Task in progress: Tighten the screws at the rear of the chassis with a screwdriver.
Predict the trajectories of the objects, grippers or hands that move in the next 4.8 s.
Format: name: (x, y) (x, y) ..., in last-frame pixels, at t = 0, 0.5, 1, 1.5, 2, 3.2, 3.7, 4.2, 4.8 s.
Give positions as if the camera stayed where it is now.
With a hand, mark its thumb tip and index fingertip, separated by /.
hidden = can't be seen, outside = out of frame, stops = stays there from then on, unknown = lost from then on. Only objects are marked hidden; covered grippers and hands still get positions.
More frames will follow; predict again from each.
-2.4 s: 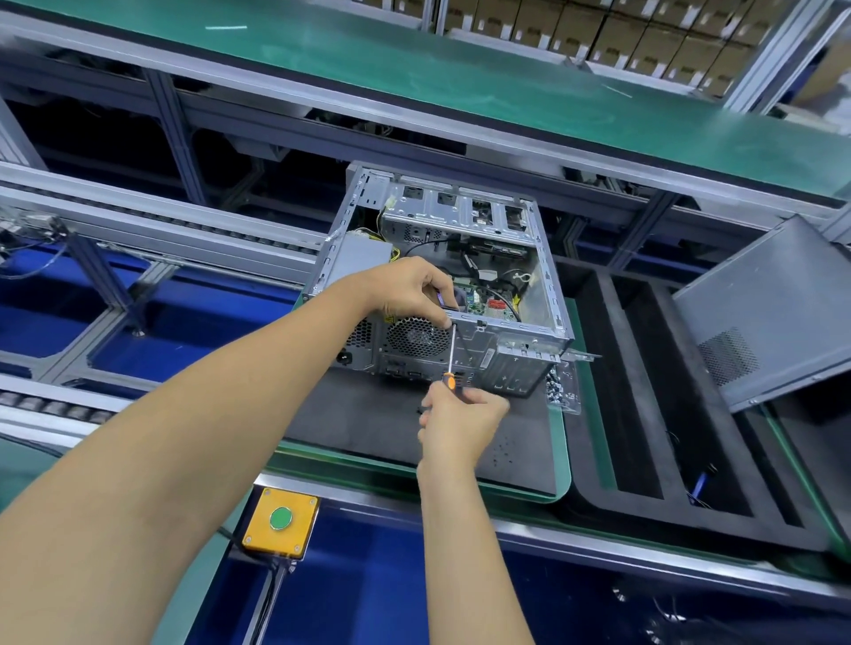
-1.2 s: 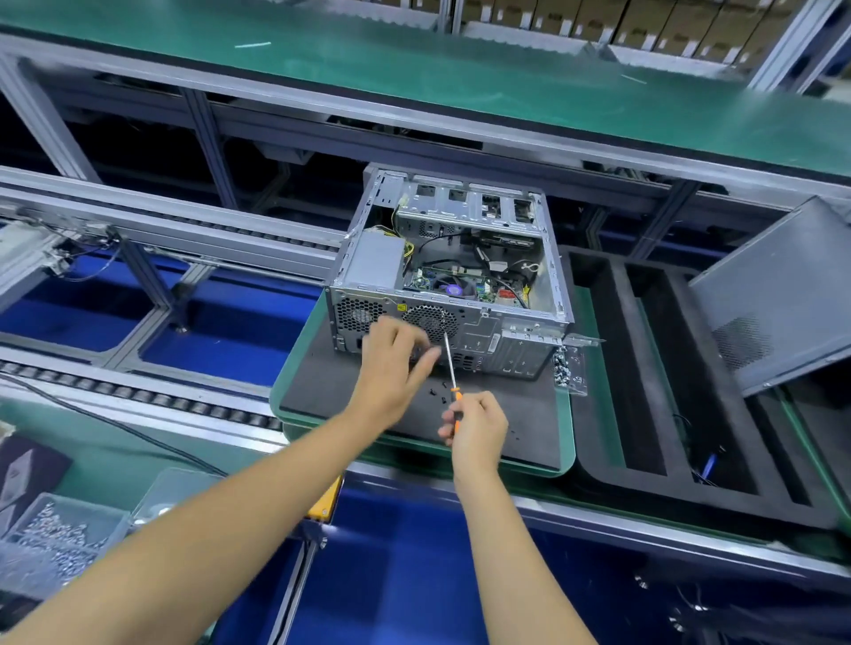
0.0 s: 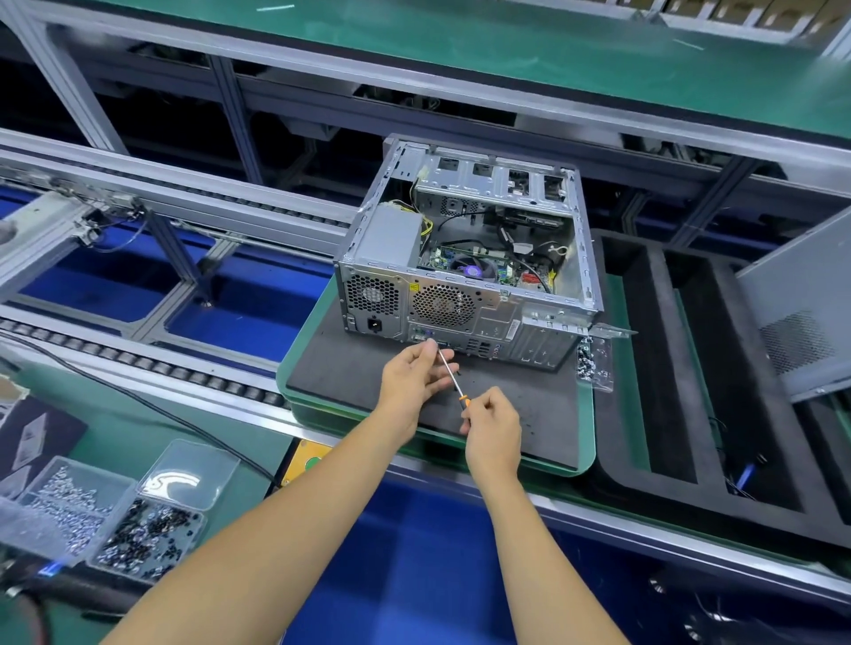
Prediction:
orange and black screwdriver: (463, 396) (450, 394) (428, 389) (411, 378) (404, 375) stops
small black screw: (437, 347) (431, 343) (420, 340) (413, 325) stops
left hand: (429, 344)/(438, 349) (429, 336)/(436, 344) (418, 332)/(425, 343) (414, 324)/(423, 338) (412, 320)/(419, 340) (416, 339)/(410, 336) (393, 284)/(381, 275) (468, 266)/(420, 279) (467, 265)/(421, 275)
right hand: (473, 409)/(467, 416) (456, 413)/(454, 416) (433, 405)/(431, 411) (413, 393)/(411, 398) (398, 385)/(401, 391) (393, 374)/(389, 388) (399, 376)/(391, 386) (391, 384)/(396, 386) (391, 387)/(394, 390)

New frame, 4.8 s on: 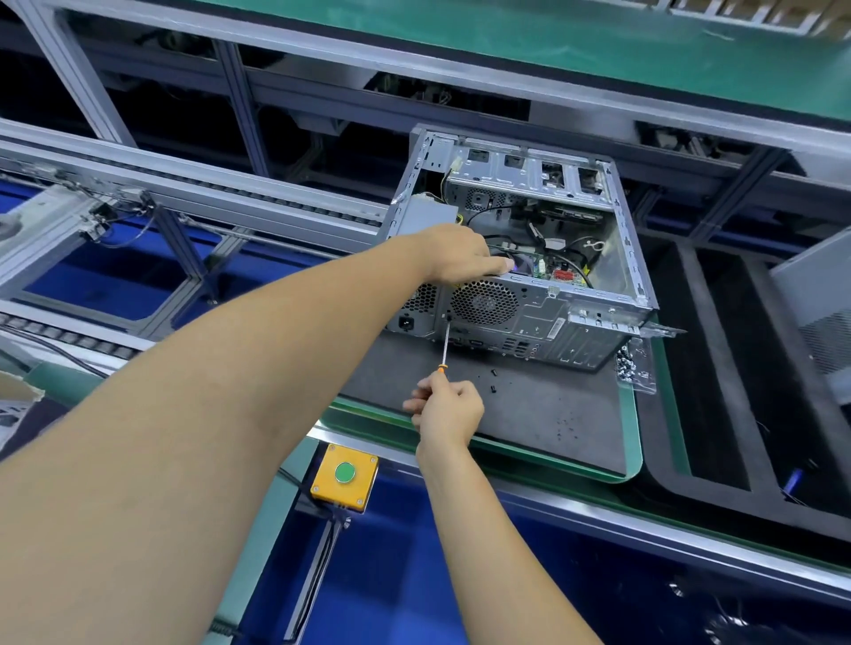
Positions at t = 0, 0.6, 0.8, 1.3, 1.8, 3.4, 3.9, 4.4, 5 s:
left hand: (510, 259)/(460, 270) (509, 258)/(461, 272) (508, 258)/(461, 272) (508, 260)/(461, 271) (510, 257)/(460, 271) (509, 254)/(465, 272) (489, 261)/(481, 254) (420, 374)/(436, 388) (430, 369)/(452, 387)
right hand: (428, 388)/(432, 392) (427, 385)/(434, 393) (420, 377)/(422, 386) (427, 386)/(433, 391) (448, 379)/(458, 381) unknown

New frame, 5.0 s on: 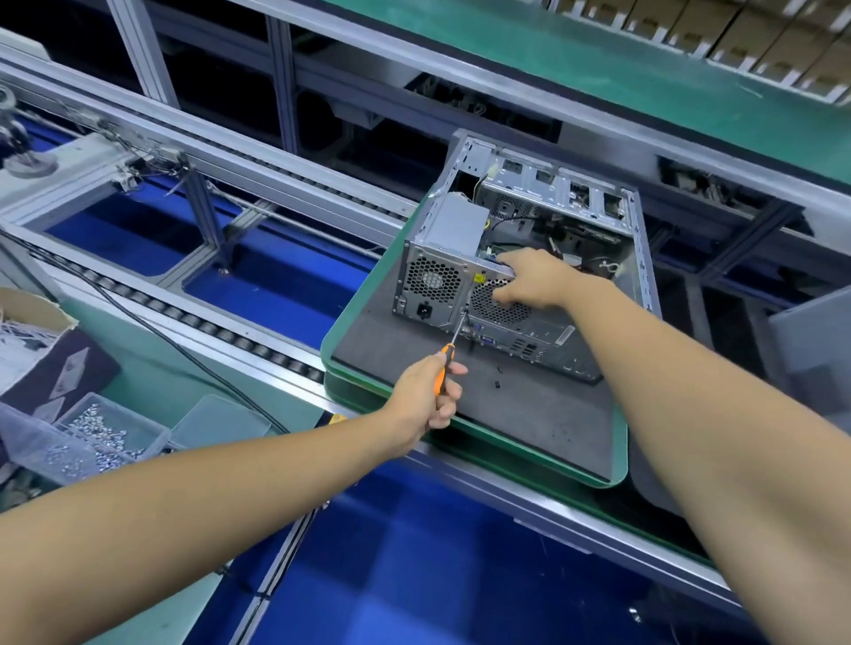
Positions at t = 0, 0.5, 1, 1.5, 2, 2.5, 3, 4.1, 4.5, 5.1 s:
orange and black screwdriver: (448, 352) (449, 352) (452, 359) (444, 356) (450, 351) (450, 340) (453, 350) (450, 344) (444, 347) (456, 331)
left hand: (444, 354)/(462, 375) (441, 350)/(444, 383) (450, 353)/(459, 371) (444, 350)/(445, 355) (452, 350)/(450, 361) (446, 350)/(437, 347) (455, 346)/(462, 344) (440, 347)/(449, 352) (447, 353)/(439, 356) (448, 352)/(446, 351)
right hand: (498, 301)/(498, 264) (501, 304)/(512, 298) (501, 304)/(513, 295) (498, 302)/(510, 294) (500, 303)/(508, 296) (498, 303)/(508, 294) (498, 301)/(495, 284) (497, 301)/(493, 280) (498, 301)/(488, 276) (499, 302)/(487, 274)

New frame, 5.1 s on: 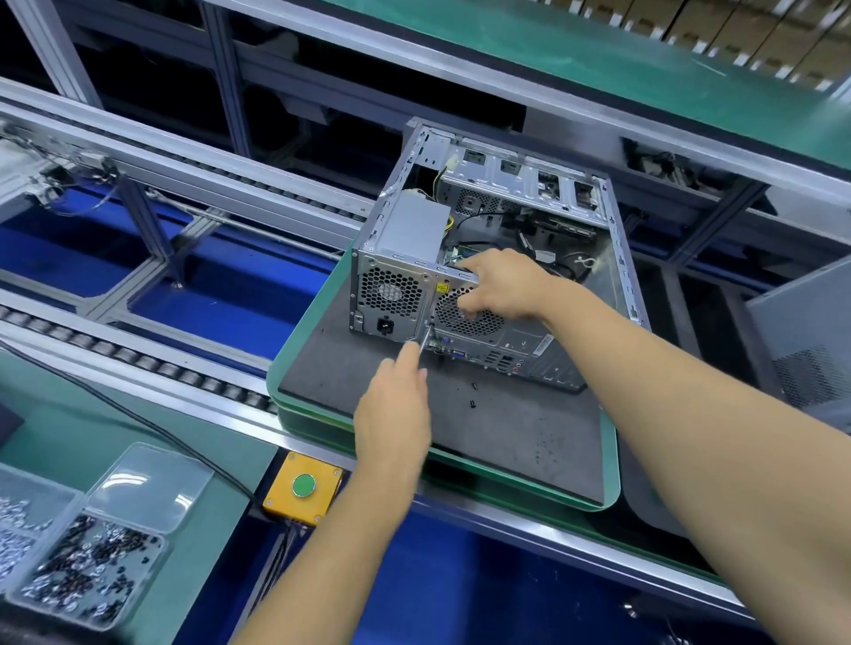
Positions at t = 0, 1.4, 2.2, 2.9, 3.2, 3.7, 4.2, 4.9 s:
orange and black screwdriver: (420, 350) (509, 408) (507, 402) (512, 402) (512, 400) (509, 402) (499, 416) (483, 412)
small black screw: (472, 404) hidden (467, 354) (474, 355) (473, 355) (478, 354) (485, 356) (490, 351)
left hand: (413, 375)/(410, 374) (479, 398)/(470, 398) (459, 352)/(466, 354) (464, 340)/(470, 349) (462, 343)/(467, 351) (477, 336)/(476, 352) (487, 343)/(494, 360) (487, 352)/(498, 366)
right hand: (467, 312)/(453, 281) (532, 435)/(537, 438) (531, 431)/(542, 441) (531, 431)/(537, 439) (532, 432)/(533, 438) (529, 436)/(538, 445) (498, 461)/(500, 474) (469, 453)/(469, 459)

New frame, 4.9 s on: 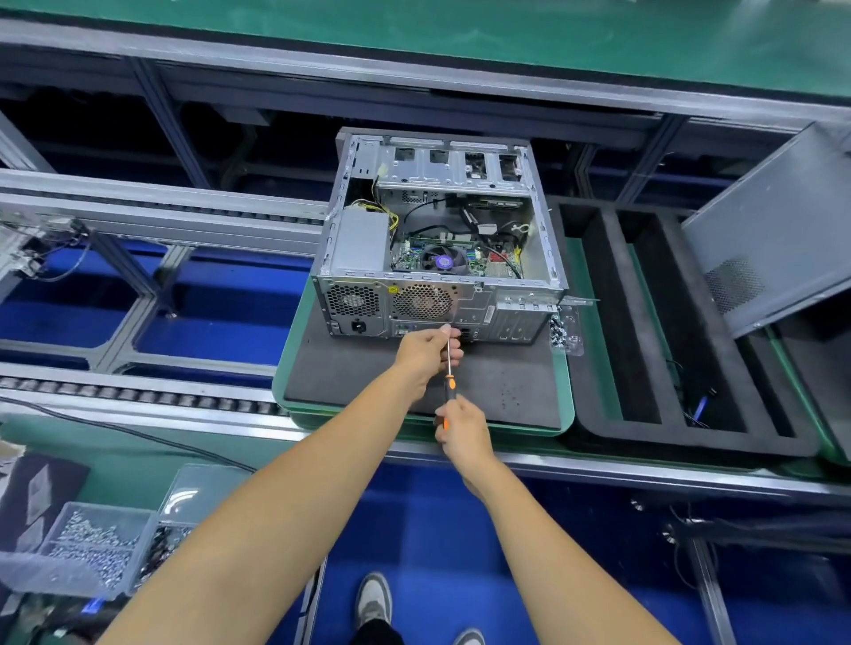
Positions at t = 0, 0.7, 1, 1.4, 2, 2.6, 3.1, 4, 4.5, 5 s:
right hand: (446, 414)/(444, 419) (437, 406)/(435, 409) (443, 405)/(445, 409) (440, 402)/(440, 408) (446, 406)/(446, 411) (452, 402)/(439, 402) (452, 398)/(444, 400) (444, 388)/(444, 398) (451, 384)/(456, 397) (447, 388)/(448, 395)

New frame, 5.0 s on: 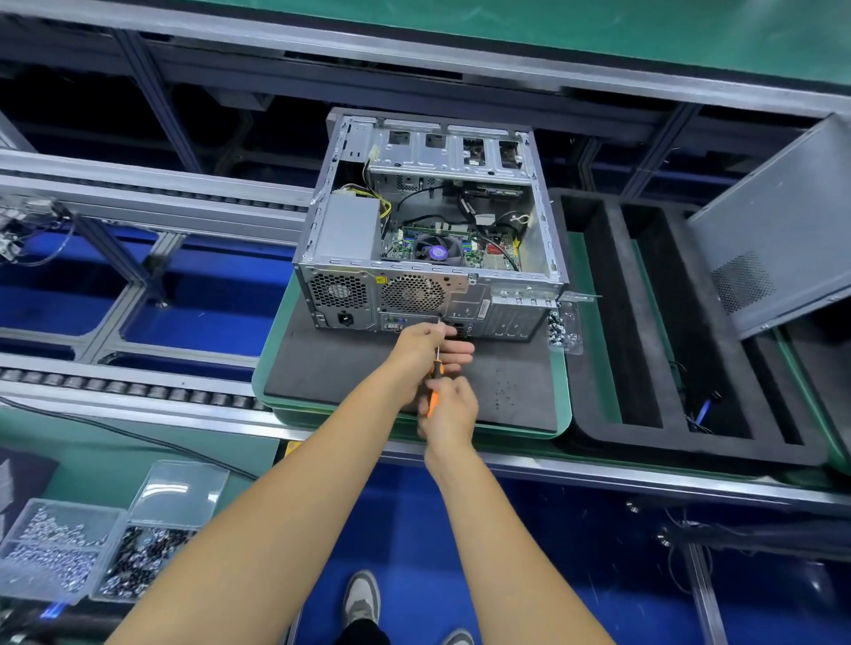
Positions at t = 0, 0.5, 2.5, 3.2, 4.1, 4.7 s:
orange and black screwdriver: (437, 371) (439, 371) (439, 368) (447, 366) (432, 376) (403, 370)
small black screw: hidden hidden hidden hidden (418, 327) (382, 313)
left hand: (441, 330)/(455, 337) (440, 334)/(458, 341) (425, 351)/(424, 342) (425, 344)/(422, 346) (414, 323)/(418, 323) (383, 303)/(395, 317)
right hand: (437, 386)/(437, 394) (432, 384)/(434, 392) (429, 377)/(446, 385) (448, 383)/(434, 385) (436, 388)/(447, 398) (409, 385)/(420, 395)

